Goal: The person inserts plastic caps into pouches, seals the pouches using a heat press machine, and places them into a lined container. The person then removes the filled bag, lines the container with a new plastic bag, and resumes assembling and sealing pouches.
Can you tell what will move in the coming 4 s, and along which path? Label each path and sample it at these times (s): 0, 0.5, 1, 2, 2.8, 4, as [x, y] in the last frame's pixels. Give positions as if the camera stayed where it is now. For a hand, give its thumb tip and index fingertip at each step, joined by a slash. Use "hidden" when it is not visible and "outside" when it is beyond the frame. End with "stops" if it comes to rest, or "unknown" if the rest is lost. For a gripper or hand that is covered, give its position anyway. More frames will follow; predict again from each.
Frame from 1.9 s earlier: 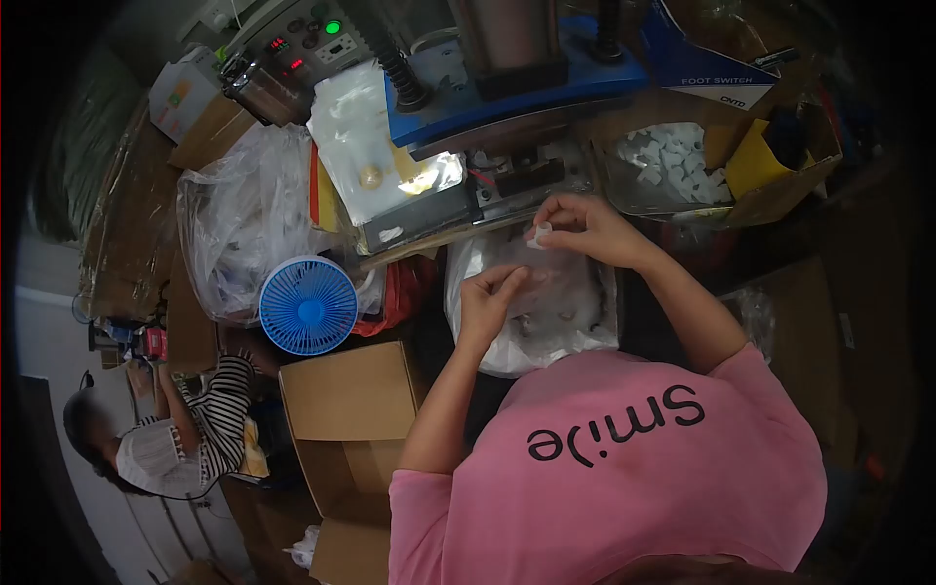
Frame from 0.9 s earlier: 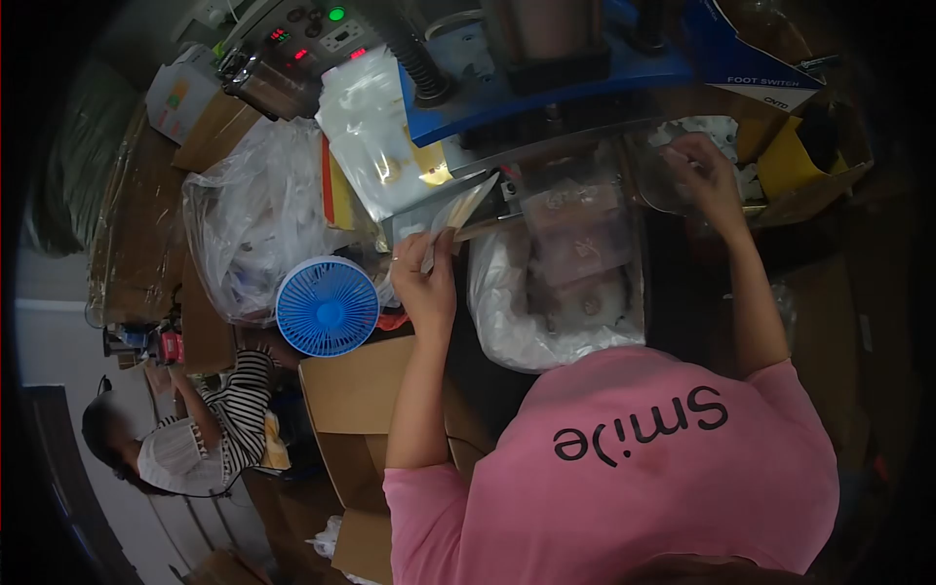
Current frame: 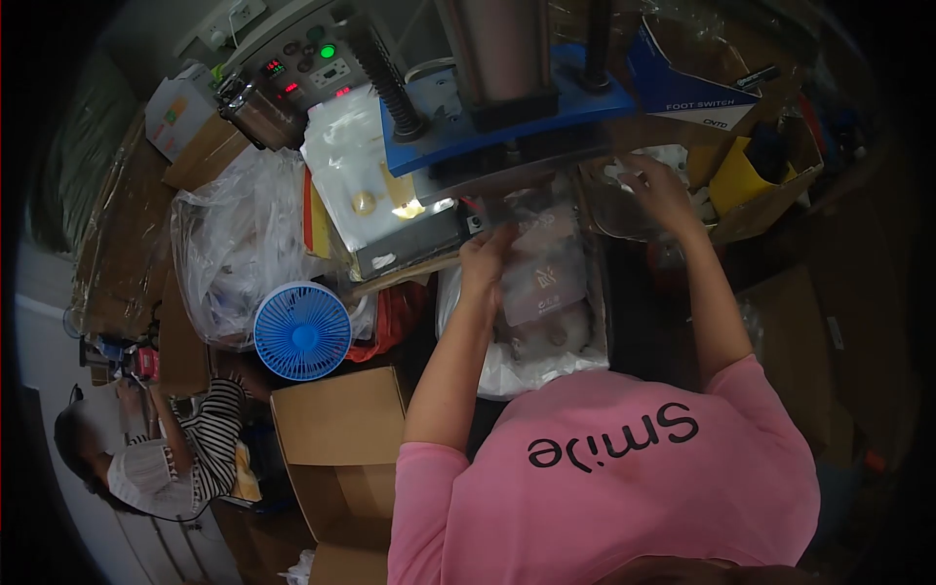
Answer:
clear printed pouch: [366, 173] [384, 221] [535, 305] [534, 248] hidden hidden
clear printed pouch: hidden hidden [370, 177] [404, 235] [548, 268] hidden
clear printed pouch: hidden hidden hidden hidden [369, 175] [547, 295]
white plastic spout cap: hidden [615, 184] [536, 261] hidden hidden hidden
white plastic spout cap: hidden hidden hidden [618, 180] [519, 188] hidden
left hand: [510, 220]/[517, 227] [420, 272]/[405, 254] [521, 301]/[522, 304] [406, 270]/[404, 263] [514, 231]/[519, 243] [528, 289]/[527, 294]
right hand: [622, 179]/[623, 162] [612, 187]/[611, 183] [542, 269]/[536, 253] [622, 190]/[617, 176] [620, 198]/[623, 185] [551, 258]/[546, 243]

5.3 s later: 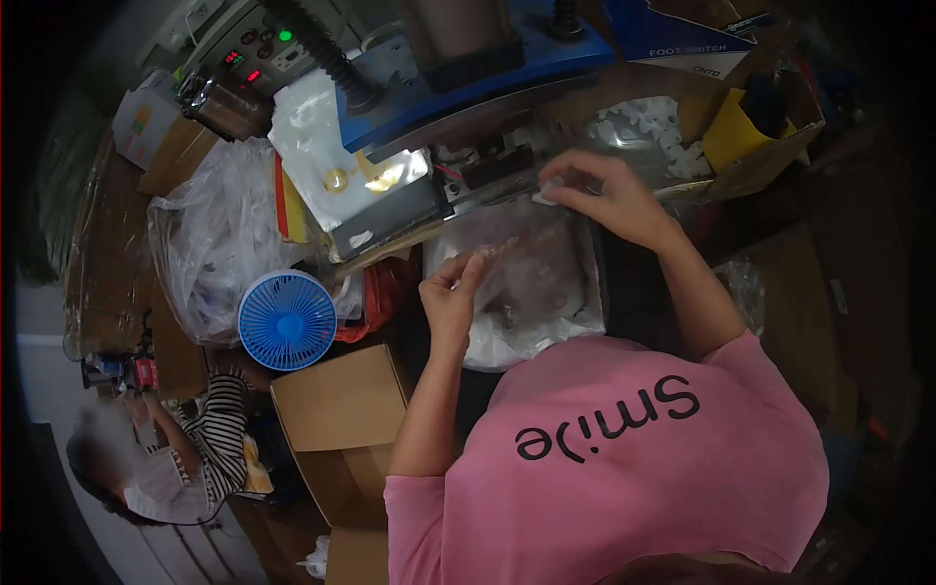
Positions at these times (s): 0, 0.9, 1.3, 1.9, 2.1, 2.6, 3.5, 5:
clear printed pouch: [515, 249] [523, 250] [522, 233] [516, 220] hidden hidden hidden hidden
clear printed pouch: hidden hidden [326, 151] [415, 213] [510, 249] [527, 249] [517, 204] hidden
clear printed pouch: hidden hidden hidden hidden hidden [334, 145] [334, 145] [535, 263]
white plastic spout cap: [547, 193] [507, 184] [507, 187] [507, 192] [507, 194] hidden hidden hidden
white plastic spout cap: hidden hidden hidden [585, 147] [545, 192] [515, 171] hidden hidden
left hand: [482, 260]/[482, 254] [504, 238]/[506, 245] [483, 191]/[492, 202] [406, 242]/[406, 240] [479, 259]/[480, 260] [506, 224]/[510, 233] [357, 165]/[348, 131] [512, 263]/[510, 266]
right hand: [562, 194]/[552, 167] [539, 187]/[530, 169] [594, 135]/[599, 124] [595, 145]/[594, 134] [558, 187]/[549, 169] [553, 175]/[547, 149] [566, 310]/[542, 276] [549, 225]/[545, 206]

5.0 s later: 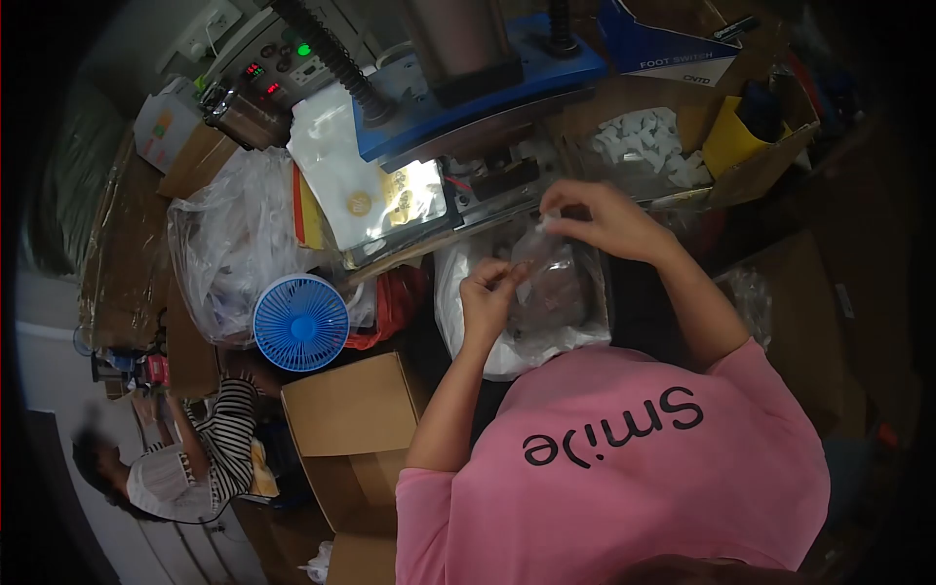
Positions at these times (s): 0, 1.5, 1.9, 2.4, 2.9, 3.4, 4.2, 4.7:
clear printed pouch: hidden [504, 254] [534, 287] [520, 234] [498, 245] [498, 245] hidden hidden
white plastic spout cap: hidden [568, 192] [534, 247] [498, 165] hidden hidden hidden hidden
left hand: [519, 271]/[517, 274] [498, 268]/[493, 268] [519, 290]/[523, 290] [500, 210]/[512, 223] [466, 240]/[469, 233] [473, 421]/[500, 389] [413, 229]/[378, 208] [403, 231]/[387, 214]
right hand: [552, 231]/[548, 213] [577, 199]/[568, 185] [542, 250]/[533, 239] [609, 168]/[604, 150] [629, 147]/[626, 124] [629, 144]/[626, 129] [622, 149]/[621, 135] [548, 254]/[535, 239]

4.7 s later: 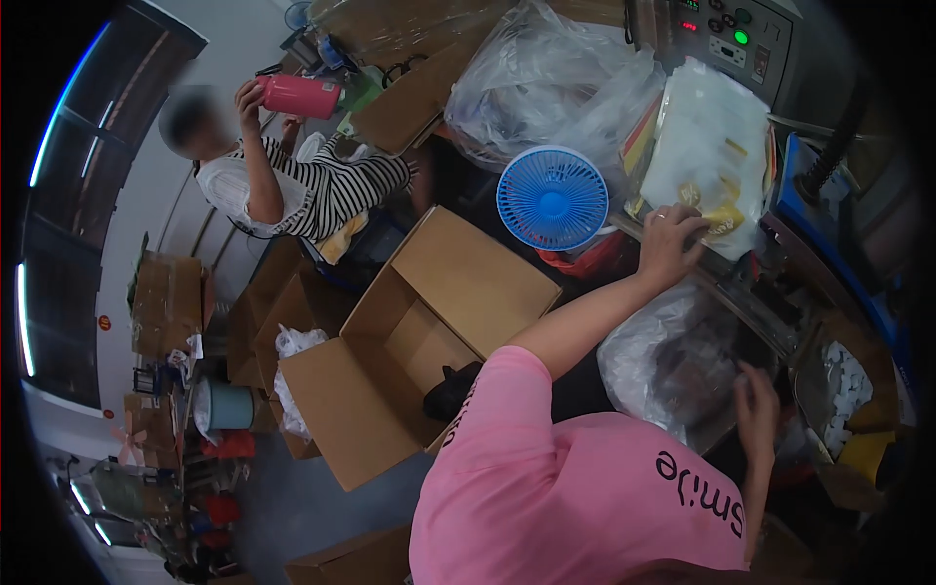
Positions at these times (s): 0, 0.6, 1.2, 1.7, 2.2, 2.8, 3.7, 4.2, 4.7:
clear printed pouch: [708, 158] [708, 158] [709, 154] [713, 188] [724, 387] [741, 371] [757, 324] hidden hidden
clear printed pouch: hidden hidden hidden hidden hidden [736, 181] [710, 164] [737, 351] [724, 389]
white plastic spout cap: hidden hidden hidden [720, 395] [765, 372] [779, 327] hidden hidden hidden
white plastic spout cap: hidden hidden hidden hidden hidden hidden hidden [817, 370] [760, 363]
left hand: [699, 247]/[704, 224] [700, 243]/[706, 223] [695, 239]/[698, 227] [708, 257]/[707, 251] [711, 377]/[712, 372] [736, 357]/[727, 364] [691, 267]/[702, 244] [722, 350]/[715, 346] [716, 374]/[706, 375]
right hand: [747, 382]/[751, 362] [694, 390]/[700, 375] [694, 406]/[694, 396] [721, 400]/[723, 388] [768, 376]/[771, 361] [792, 360]/[798, 344] [830, 362]/[838, 348] [825, 370]/[827, 363] [761, 376]/[773, 348]

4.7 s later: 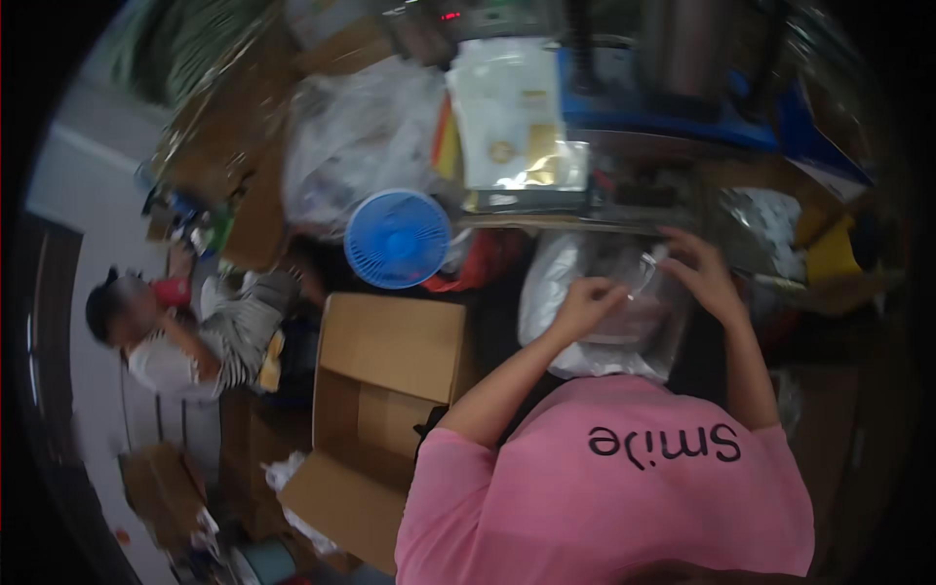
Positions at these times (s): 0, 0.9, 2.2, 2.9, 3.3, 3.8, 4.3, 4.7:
clear printed pouch: [641, 300] [640, 253] hidden hidden hidden hidden hidden hidden
clear printed pouch: [512, 120] [512, 120] [630, 259] [638, 291] [642, 251] [641, 259] [641, 259] hidden
clear printed pouch: hidden hidden [510, 120] [510, 120] [510, 120] [514, 128] [441, 136] [561, 202]
white plastic spout cap: hidden hidden [718, 227] [652, 233] [645, 182] [647, 210] [648, 238] hidden
left hand: [624, 292]/[618, 299] [574, 203]/[542, 158] [619, 262]/[617, 260] [624, 277]/[617, 289] [632, 217]/[639, 219] [548, 227]/[543, 200] [448, 160]/[436, 159] [565, 212]/[562, 211]
right hand: [664, 267]/[662, 235] [741, 216]/[743, 193] [723, 226]/[724, 216] [676, 246]/[679, 218] [757, 231]/[759, 211] [751, 223]/[749, 213] [720, 226]/[725, 212] [730, 238]/[733, 226]

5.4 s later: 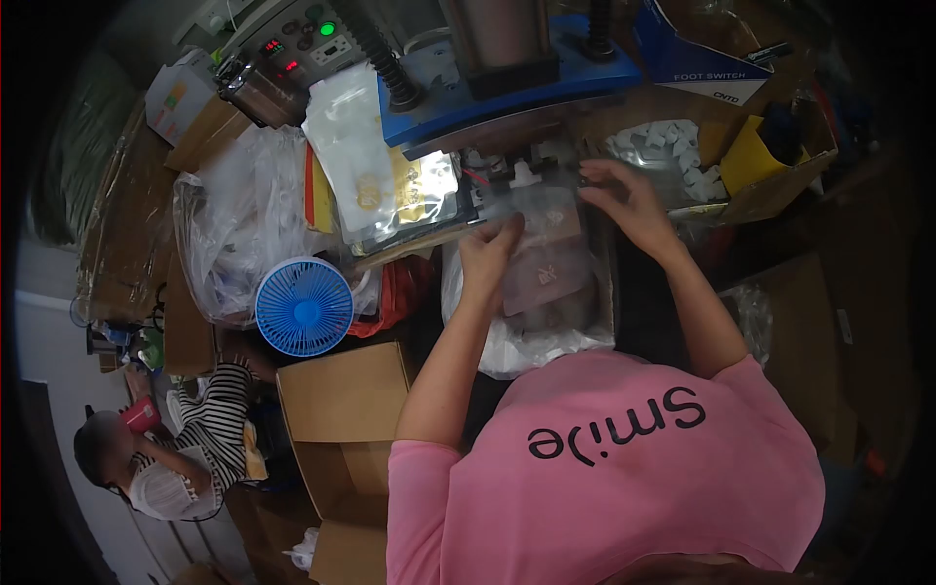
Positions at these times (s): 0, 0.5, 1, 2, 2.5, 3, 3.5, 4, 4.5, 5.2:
clear printed pouch: [541, 252] [526, 225] [525, 222] hidden hidden hidden hidden hidden hidden hidden
white plastic spout cap: hidden hidden hidden hidden hidden hidden [621, 154] [417, 309] [404, 332] hidden
left hand: [522, 220]/[524, 230] [491, 203]/[502, 212] [442, 234]/[403, 202] [443, 224]/[396, 199] [441, 227]/[400, 199] [434, 234]/[404, 207] [426, 239]/[419, 218] [430, 236]/[414, 218] [446, 225]/[420, 202] [435, 244]/[410, 218]
right hand: [585, 194]/[584, 166] [630, 141]/[631, 125] [625, 159]/[625, 150] [630, 153]/[631, 136] [623, 155]/[622, 140] [621, 159]/[618, 141] [622, 159]/[623, 143] [425, 318]/[389, 290] [411, 330]/[387, 327] [327, 465]/[261, 490]

